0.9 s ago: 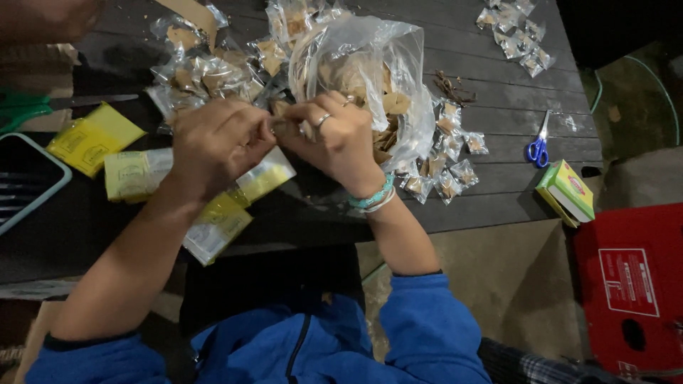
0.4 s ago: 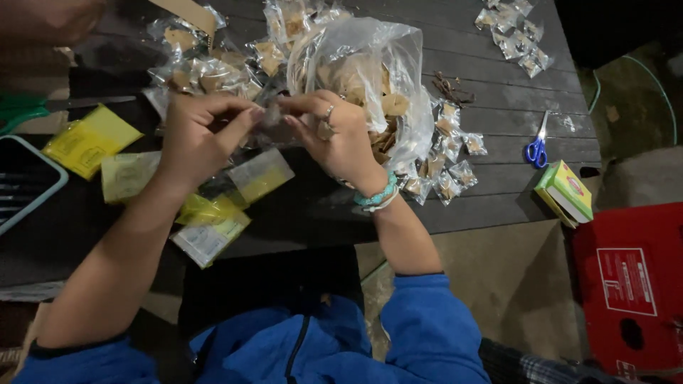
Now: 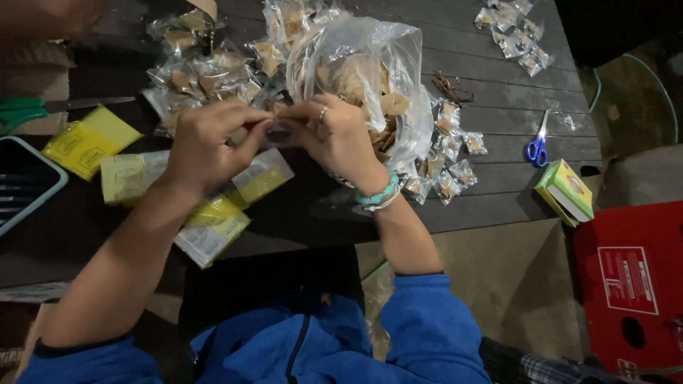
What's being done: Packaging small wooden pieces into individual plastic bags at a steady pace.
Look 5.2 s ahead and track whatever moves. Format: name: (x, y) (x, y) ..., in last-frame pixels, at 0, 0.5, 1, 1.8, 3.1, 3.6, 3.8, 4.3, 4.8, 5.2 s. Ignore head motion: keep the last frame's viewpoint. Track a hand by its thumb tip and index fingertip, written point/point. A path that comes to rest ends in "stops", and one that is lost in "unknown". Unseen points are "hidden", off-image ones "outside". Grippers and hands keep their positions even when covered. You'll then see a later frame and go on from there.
small clear bag with a brown piece: (277, 131) (277, 129) (279, 134) (271, 131) (210, 96) (197, 76) hidden hidden hidden hidden
left hand: (271, 119)/(272, 119) (260, 116)/(267, 118) (273, 129)/(271, 130) (259, 128)/(256, 126) (223, 80)/(223, 76) (209, 93)/(198, 67) (270, 191)/(258, 154) (261, 201)/(255, 148) (260, 198)/(258, 142) (263, 196)/(268, 138)
right hand: (285, 122)/(283, 113) (288, 120)/(286, 116) (286, 126)/(283, 124) (283, 126)/(281, 124) (305, 107)/(297, 100) (279, 156)/(291, 155) (284, 164)/(293, 151) (271, 173)/(282, 160) (284, 153)/(288, 148) (276, 165)/(284, 154)

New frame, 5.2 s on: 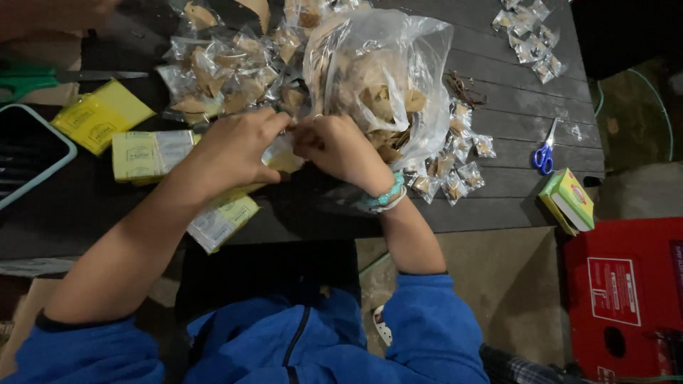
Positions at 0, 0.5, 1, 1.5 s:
small empty clear plastic bag: (286, 142) (307, 128) stops
left hand: (277, 185)/(286, 126) (297, 182)/(293, 128) (302, 130)/(300, 128) (307, 129)/(303, 124)
right hand: (293, 154)/(300, 144) (319, 128)/(321, 121) (313, 125)/(320, 106) (454, 71)/(453, 68)

